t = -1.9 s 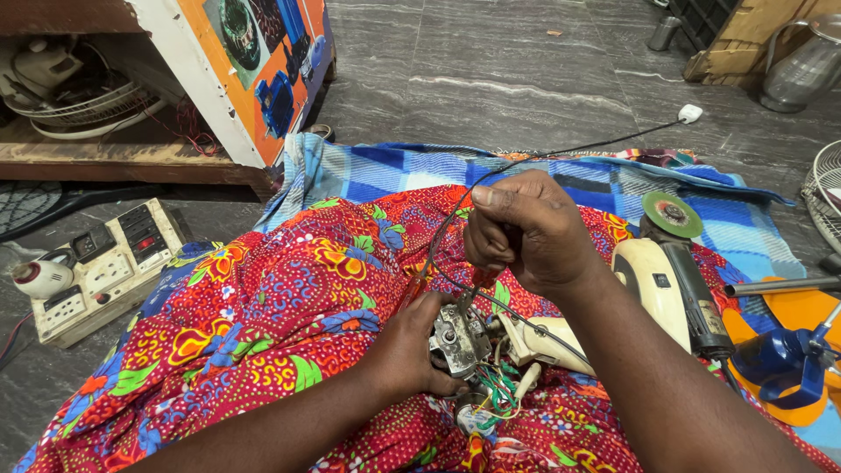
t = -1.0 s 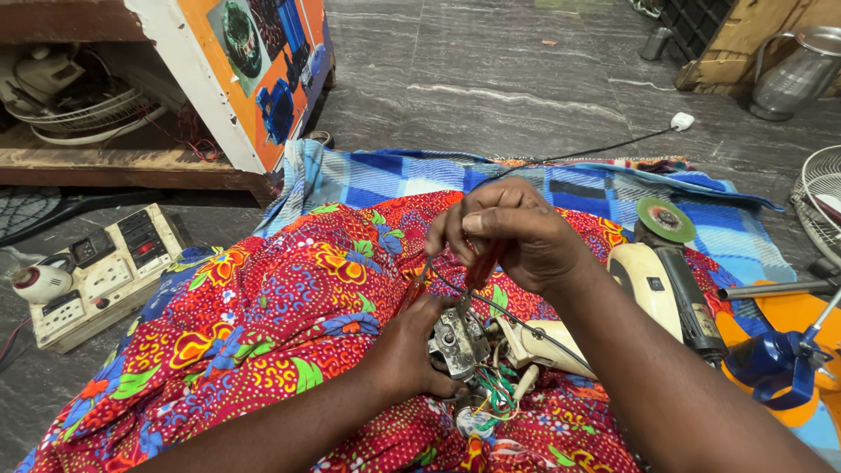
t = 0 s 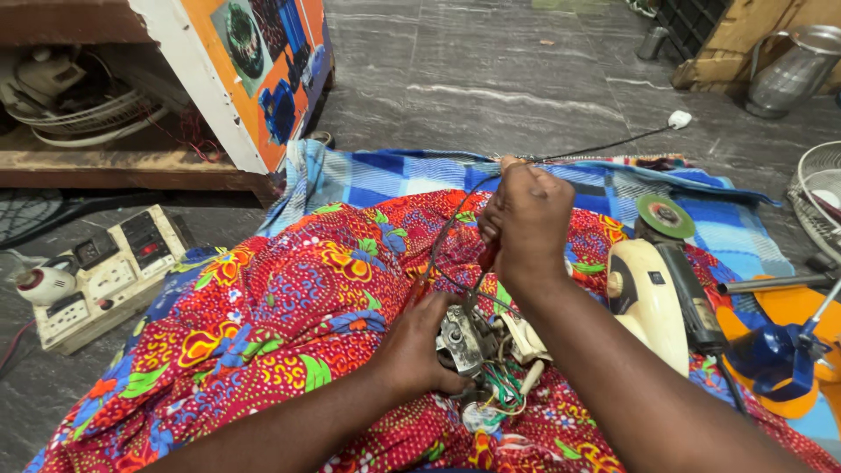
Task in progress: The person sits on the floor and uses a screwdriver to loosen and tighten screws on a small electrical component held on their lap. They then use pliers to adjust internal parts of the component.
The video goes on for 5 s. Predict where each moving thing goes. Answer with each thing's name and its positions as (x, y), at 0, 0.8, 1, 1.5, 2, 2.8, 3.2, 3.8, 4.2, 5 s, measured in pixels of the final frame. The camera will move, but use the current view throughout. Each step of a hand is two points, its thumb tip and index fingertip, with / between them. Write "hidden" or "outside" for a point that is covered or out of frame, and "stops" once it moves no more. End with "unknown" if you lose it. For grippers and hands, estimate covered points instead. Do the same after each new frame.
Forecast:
red-handled screwdriver: (489, 258) (509, 278) (499, 277) (480, 275) (469, 268) (476, 275) (474, 276) (499, 285) (544, 299) (458, 348)
left hand: (467, 385)/(460, 301) (452, 377)/(471, 303) (450, 380)/(472, 314) (451, 387)/(470, 306) (450, 385)/(463, 294) (455, 392)/(468, 294) (456, 392)/(469, 301) (456, 384)/(464, 302) (450, 392)/(449, 287) (451, 367)/(451, 350)
right hand: (502, 160)/(507, 198) (531, 211)/(542, 254) (504, 204)/(522, 246) (442, 208)/(480, 249) (421, 199)/(458, 242) (439, 209)/(478, 239) (452, 195)/(472, 232) (518, 204)/(533, 251) (596, 203)/(611, 261) (460, 275)/(473, 304)

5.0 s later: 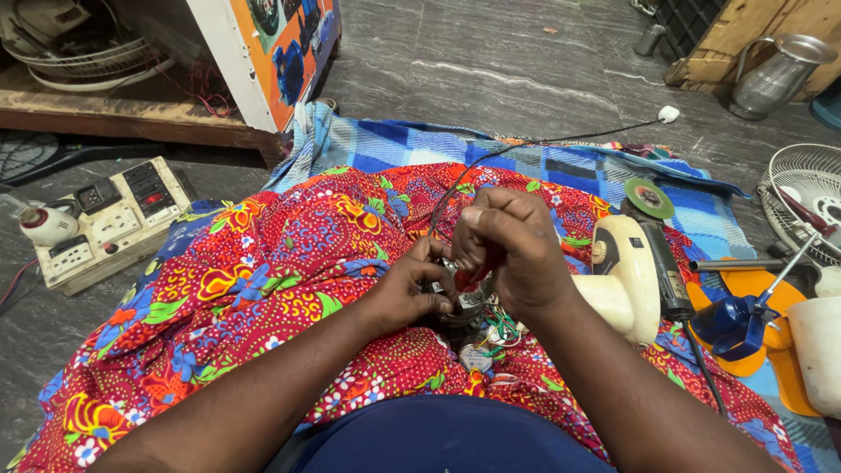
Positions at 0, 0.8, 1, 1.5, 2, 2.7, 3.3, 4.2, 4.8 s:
red-handled screwdriver: (468, 276) (459, 275) (456, 272) hidden hidden hidden (505, 313) (677, 370) hidden
left hand: (449, 314)/(450, 299) (447, 334)/(457, 253) (448, 334)/(452, 249) (451, 334)/(443, 272) (452, 336)/(448, 275) (446, 337)/(444, 277) (447, 336)/(440, 274) (470, 282)/(467, 277) (472, 285)/(467, 271)
right hand: (474, 213)/(483, 240) (458, 223)/(456, 261) (441, 238)/(442, 251) (508, 310)/(490, 309) (477, 320)/(489, 307) (460, 314)/(485, 280) (509, 320)/(544, 327) (693, 379)/(687, 378) (695, 428)/(718, 424)

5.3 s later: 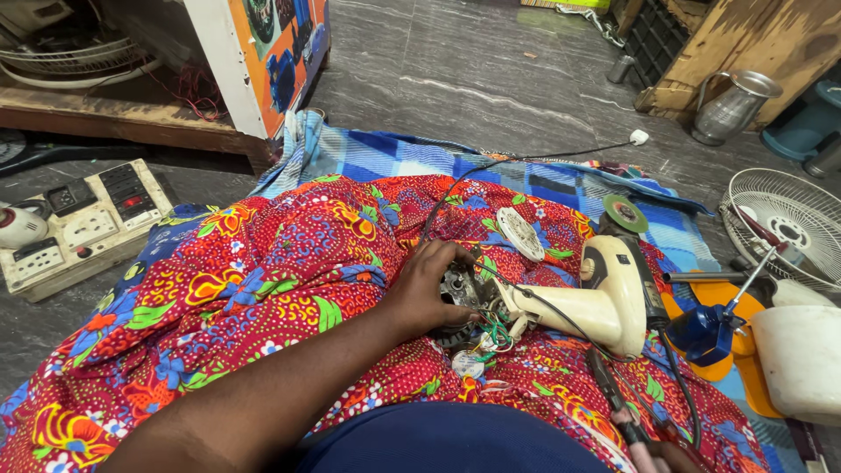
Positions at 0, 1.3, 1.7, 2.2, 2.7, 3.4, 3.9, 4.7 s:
pink-handled pliers: (622, 415) (512, 238) (512, 239) (513, 238) (502, 235) (482, 241) (480, 234) (489, 230)
left hand: (472, 319)/(467, 266) (468, 334)/(450, 234) (458, 331)/(447, 261) stops
right hand: (625, 446)/(646, 443) (564, 151)/(552, 167) (572, 159)/(550, 148) (583, 167)/(564, 146) (562, 171)/(547, 138) (493, 187)/(486, 184) (479, 172)/(467, 159) (498, 165)/(487, 139)

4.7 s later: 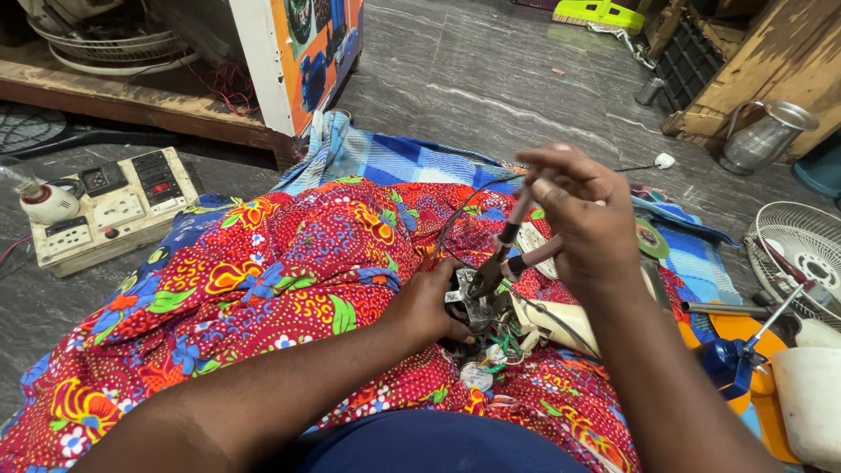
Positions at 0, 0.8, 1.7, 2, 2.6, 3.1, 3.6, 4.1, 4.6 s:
pink-handled pliers: (514, 246) (521, 251) (568, 244) (526, 255) (538, 316) (518, 318) (621, 250) (681, 209) (534, 349)
metal fan motor assembly with wires: (473, 304) (476, 303) (502, 348) (502, 348) (474, 312) (475, 323) (491, 334) (491, 331) (479, 324)
left hand: (469, 344)/(461, 270) (468, 340)/(462, 269) (526, 316)/(526, 246) (497, 262)/(490, 241) (471, 327)/(451, 272) (470, 355)/(455, 300) (474, 368)/(462, 294) (473, 362)/(470, 307) (472, 359)/(465, 313)
right hand: (526, 181)/(517, 154) (527, 197)/(519, 171) (652, 184)/(649, 144) (580, 288)/(587, 226) (532, 338)/(526, 341) (519, 333)/(518, 363) (602, 290)/(587, 314) (687, 255)/(650, 278) (539, 361)/(546, 389)

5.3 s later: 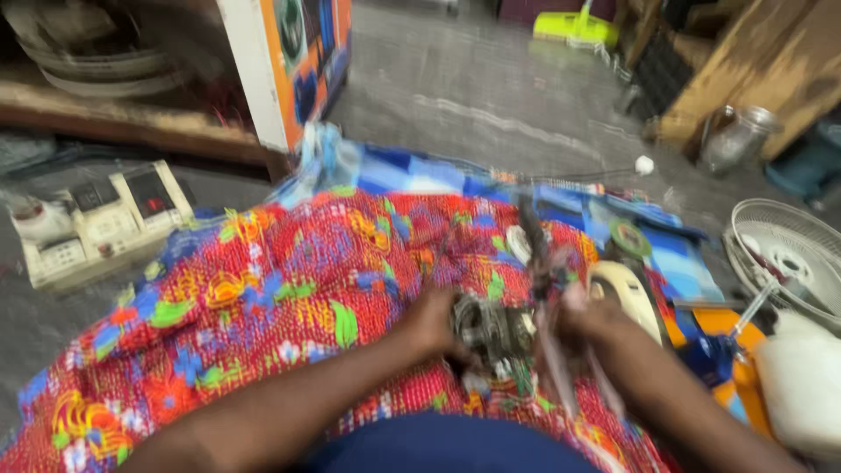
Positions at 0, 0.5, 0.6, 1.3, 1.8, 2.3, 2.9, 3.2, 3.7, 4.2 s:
pink-handled pliers: (552, 289) (530, 342) (530, 334) (553, 299) (598, 397) (518, 368) (513, 375) (544, 369) (565, 437) (567, 439)
metal fan motor assembly with wires: (484, 331) (477, 327) (477, 327) (482, 329) (467, 312) (460, 305) (457, 300) (458, 301) (462, 306) (465, 310)
left hand: (478, 361)/(466, 299) (470, 361)/(458, 314) (471, 363)/(461, 310) (472, 362)/(464, 309) (463, 326)/(452, 306) (462, 297)/(441, 291) (461, 290)/(445, 288) (463, 295)/(444, 286) (472, 283)/(474, 267) (462, 278)/(467, 272)
right hand: (572, 290)/(544, 343) (535, 358)/(541, 386) (532, 363)/(542, 392) (563, 303)/(547, 346) (605, 432)/(604, 433) (527, 401)/(528, 413) (513, 396)/(513, 406) (565, 416)/(575, 420) (592, 454)/(600, 432) (588, 454)/(600, 437)

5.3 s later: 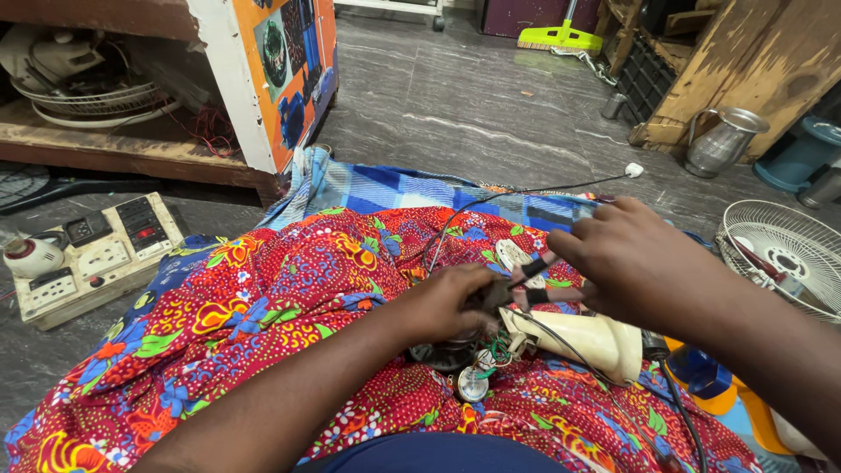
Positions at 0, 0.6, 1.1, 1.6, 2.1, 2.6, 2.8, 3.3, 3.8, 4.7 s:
pink-handled pliers: (532, 282) (519, 221) (506, 249) (509, 255) (494, 262) (506, 269) (512, 270) (514, 272) (492, 263) (492, 267)
metal fan motor assembly with wires: (451, 339) (451, 339) (461, 319) (461, 321) (465, 322) stops
left hand: (488, 332)/(491, 293) (494, 281)/(495, 253) (461, 355)/(452, 277) (459, 358)/(452, 279) (458, 365)/(454, 285) (458, 361)/(452, 285) (457, 363)/(453, 287) (458, 364)/(454, 289) stops
right hand: (584, 291)/(558, 252) (528, 193)/(546, 162) (533, 201)/(503, 199) (544, 213)/(523, 197) (507, 238)/(486, 235) (516, 216)/(508, 217) (527, 214)/(522, 199) (537, 213)/(556, 194) (505, 233)/(493, 238) (498, 256)/(503, 259)

